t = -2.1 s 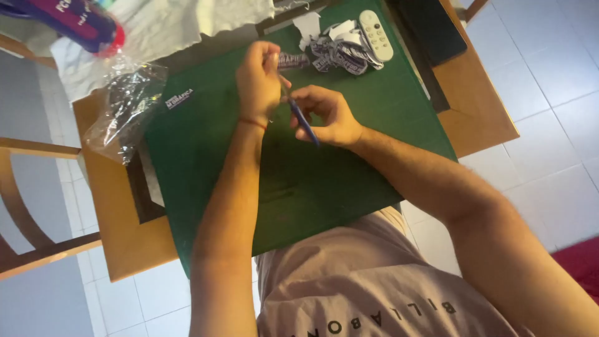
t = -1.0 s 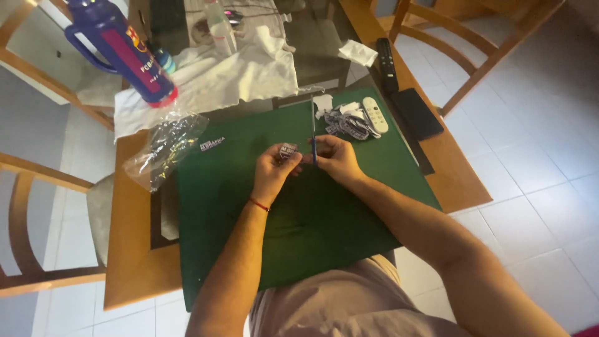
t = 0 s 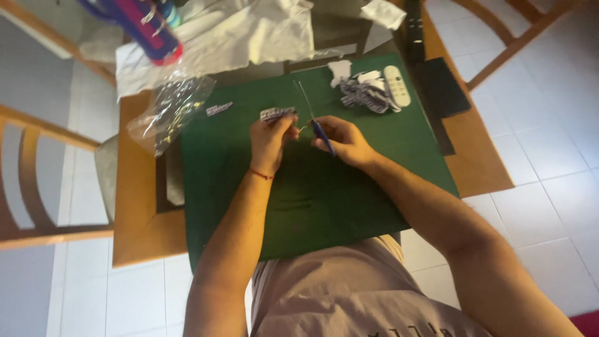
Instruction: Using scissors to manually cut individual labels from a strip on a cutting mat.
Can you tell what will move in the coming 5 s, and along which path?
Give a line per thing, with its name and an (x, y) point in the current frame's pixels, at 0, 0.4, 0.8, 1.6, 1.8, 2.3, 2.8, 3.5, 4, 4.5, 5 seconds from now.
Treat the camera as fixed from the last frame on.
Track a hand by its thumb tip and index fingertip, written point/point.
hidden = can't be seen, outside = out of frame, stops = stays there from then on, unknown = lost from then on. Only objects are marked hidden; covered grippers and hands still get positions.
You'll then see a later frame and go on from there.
right hand: (314, 143)/(310, 124) (310, 150)/(303, 131) stops

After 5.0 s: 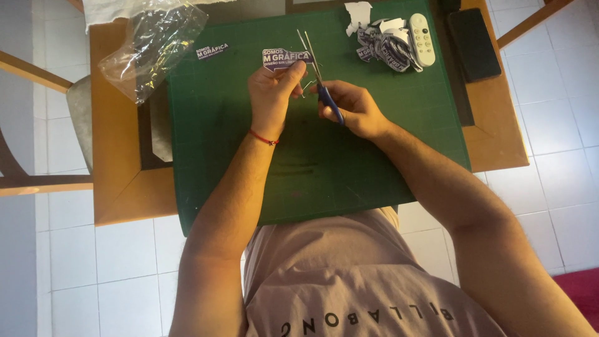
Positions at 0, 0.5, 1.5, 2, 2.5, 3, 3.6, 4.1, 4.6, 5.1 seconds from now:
purple and white printed label: (285, 58) (285, 58) (282, 51) (282, 51) (282, 50) (282, 48) (288, 46) (295, 49) stops

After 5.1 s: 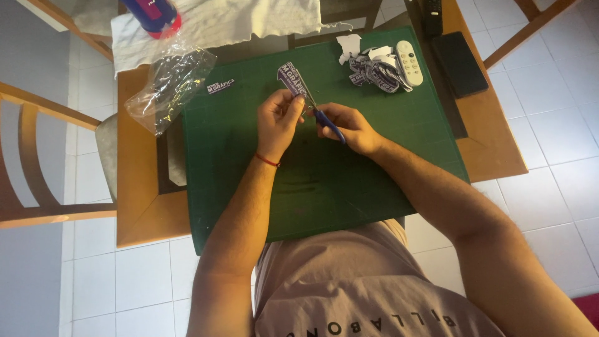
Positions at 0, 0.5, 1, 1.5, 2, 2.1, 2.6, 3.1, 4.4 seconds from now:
purple and white printed label: (292, 81) (292, 79) (291, 78) (292, 79) (294, 79) (294, 79) (307, 75) stops

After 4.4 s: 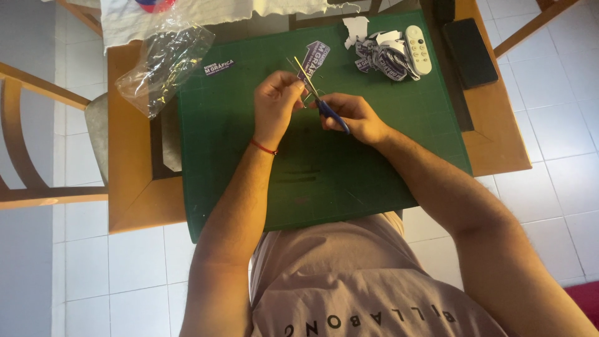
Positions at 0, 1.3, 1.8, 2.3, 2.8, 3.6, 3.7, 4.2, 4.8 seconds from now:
purple and white printed label: (313, 60) (299, 64) (296, 72) (296, 71) (298, 69) (297, 64) (298, 63) stops

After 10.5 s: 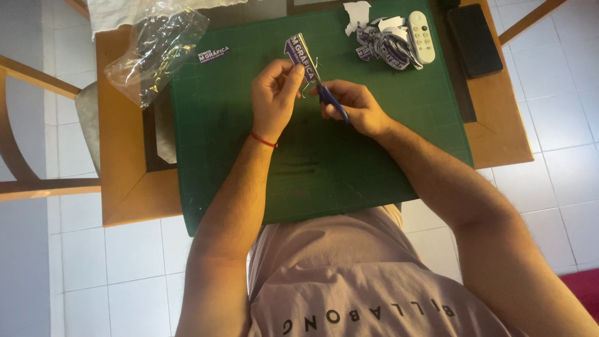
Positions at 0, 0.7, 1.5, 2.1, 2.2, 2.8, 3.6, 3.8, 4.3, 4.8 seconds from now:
blue-handled scissors: (320, 82) (323, 82) (321, 83) (322, 82) (322, 82) (323, 81) (321, 82) (320, 84) (325, 80) (335, 75)
purple and white printed label: (299, 56) (306, 60) (305, 64) (305, 66) (306, 65) (306, 65) (302, 63) (295, 62) (274, 61) (288, 65)
left hand: (301, 69)/(303, 77) (307, 73)/(310, 77) (301, 66)/(301, 76) (303, 69)/(303, 79) (303, 70)/(303, 78) (304, 70)/(303, 77) (300, 69)/(300, 77) (293, 66)/(296, 70) (273, 64)/(277, 64) (289, 66)/(295, 67)
right hand: (327, 109)/(313, 93) (333, 108)/(313, 90) (331, 110)/(314, 93) (332, 109)/(314, 94) (332, 108)/(314, 93) (331, 109)/(314, 91) (330, 111)/(314, 93) (331, 110)/(313, 94) (331, 97)/(317, 92) (356, 77)/(318, 91)

